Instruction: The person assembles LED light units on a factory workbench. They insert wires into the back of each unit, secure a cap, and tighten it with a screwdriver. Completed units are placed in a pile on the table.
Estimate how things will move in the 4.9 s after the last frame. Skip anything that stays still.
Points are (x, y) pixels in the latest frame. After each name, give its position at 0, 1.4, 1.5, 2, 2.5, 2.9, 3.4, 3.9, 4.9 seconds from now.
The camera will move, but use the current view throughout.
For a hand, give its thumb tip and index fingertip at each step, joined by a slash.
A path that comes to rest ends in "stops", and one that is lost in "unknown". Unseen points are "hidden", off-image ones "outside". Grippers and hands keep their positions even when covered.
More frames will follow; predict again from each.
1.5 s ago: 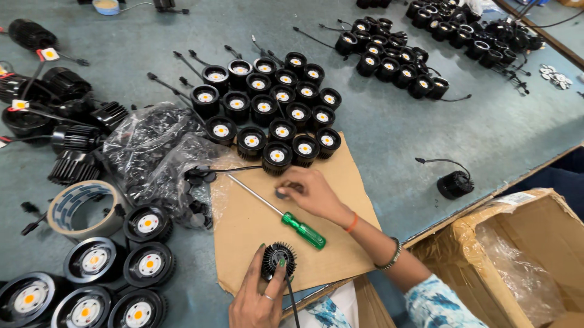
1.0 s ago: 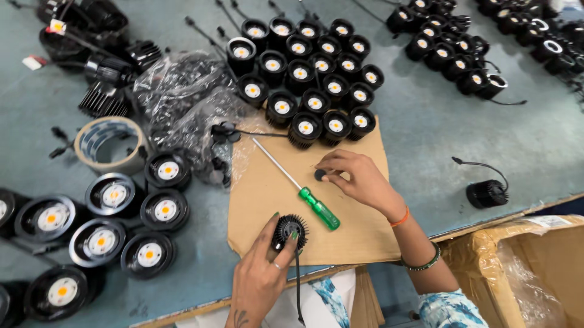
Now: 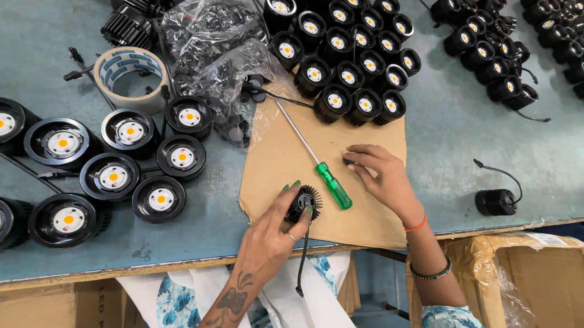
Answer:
green-handled screwdriver: (319, 166) (319, 166) (319, 166) (319, 166) (319, 166) (319, 166) (319, 166) (361, 175) (384, 191)
small round black cap: (349, 160) (321, 201) (322, 201) (324, 202) (320, 203) (320, 198) (313, 200) stops
left hand: (294, 225)/(306, 212) (307, 229)/(310, 219) (308, 228)/(310, 219) (312, 228)/(311, 221) (313, 232)/(314, 223) (302, 225)/(317, 202) (300, 225)/(312, 203) (303, 225)/(307, 199) (299, 226)/(306, 203)
right hand: (352, 168)/(346, 157) (329, 206)/(320, 189) (330, 206)/(320, 188) (333, 206)/(323, 191) (335, 211)/(321, 201) (330, 207)/(330, 180) (332, 186)/(336, 158) (379, 170)/(368, 167) (371, 188)/(353, 206)

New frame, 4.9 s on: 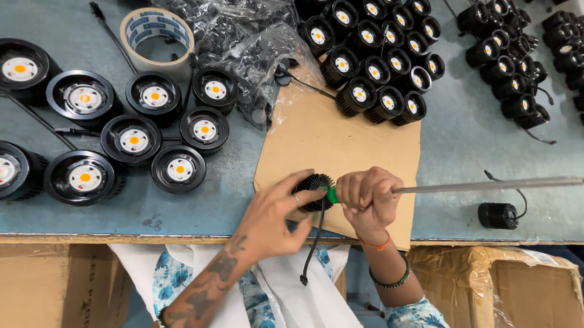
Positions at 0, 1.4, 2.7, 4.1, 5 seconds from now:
black finned LED light unit with cable: (313, 192) (321, 193) (322, 187) (412, 138) (429, 117)
green-handled screwdriver: (406, 190) (410, 199) (429, 169) (346, 179) (346, 179)
left hand: (309, 216)/(319, 194) (318, 193)/(328, 185) (320, 210)/(321, 149) (312, 180)/(311, 156) (264, 174)/(266, 168)
right hand: (391, 185)/(367, 202) (395, 191)/(376, 207) (418, 156)/(394, 177) (400, 151)/(439, 133) (450, 97)/(468, 88)

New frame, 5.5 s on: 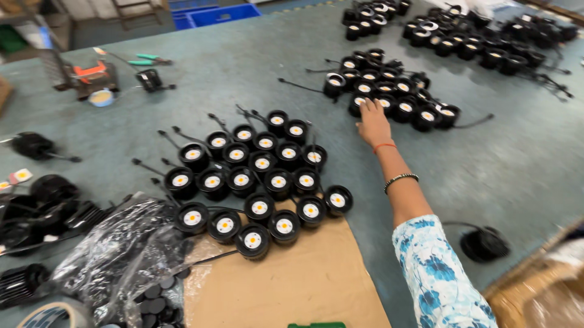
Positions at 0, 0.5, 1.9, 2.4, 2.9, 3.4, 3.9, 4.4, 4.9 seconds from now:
black finned LED light unit with cable: (360, 106) (362, 117) outside outside outside outside outside outside outside
right hand: (356, 124)/(360, 101) (360, 126)/(362, 122) outside/(281, 314) outside outside outside (268, 321)/(254, 322) (196, 319)/(182, 308) (297, 288)/(287, 272)

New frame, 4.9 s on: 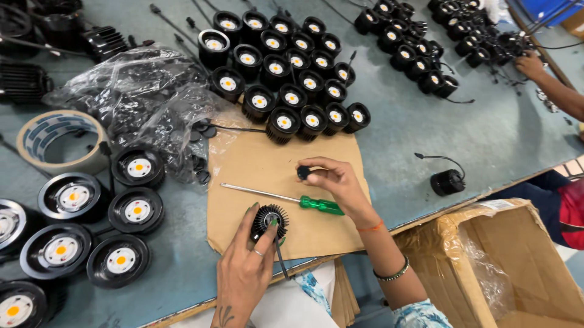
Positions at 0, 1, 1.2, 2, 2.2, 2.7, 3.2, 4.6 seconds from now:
black finned LED light unit with cable: (269, 224) (273, 221) (273, 221) (275, 221) (274, 222) (270, 222) (269, 222) (280, 219)
green-handled screwdriver: (297, 200) (297, 200) (297, 200) (297, 200) (297, 200) (297, 200) (381, 158) (352, 194)
small round black cap: (303, 172) (283, 216) (282, 218) (285, 217) (284, 217) (278, 216) (276, 216) hidden
left hand: (270, 244)/(273, 223) (273, 245)/(279, 228) (276, 245)/(280, 227) (282, 248)/(282, 236) (278, 245)/(279, 226) (278, 243)/(277, 217) (275, 244)/(275, 218) (284, 225)/(285, 206)
right hand: (307, 178)/(299, 165) (290, 221)/(279, 206) (291, 223)/(278, 209) (292, 223)/(283, 209) (292, 223)/(281, 210) (302, 204)/(300, 182) (391, 158)/(366, 165) (344, 192)/(331, 211)

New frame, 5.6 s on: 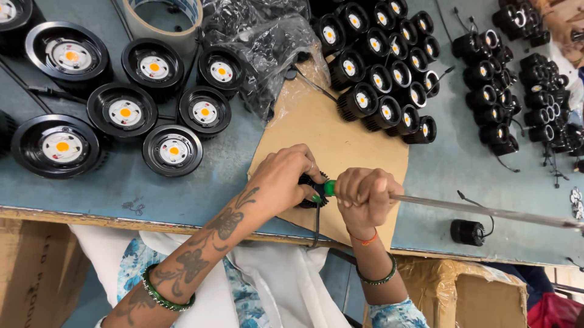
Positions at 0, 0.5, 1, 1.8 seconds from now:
black finned LED light unit with cable: (312, 190) (307, 187) (312, 188) (327, 174)
green-handled screwdriver: (406, 199) (398, 181) (386, 143) (327, 152)
left hand: (312, 197)/(319, 181) (307, 207)/(311, 138) (312, 213)/(323, 157) (311, 177)/(308, 163)
right hand: (381, 184)/(363, 201) (375, 165)/(353, 188) (374, 144)/(372, 157) (315, 190)/(348, 155)

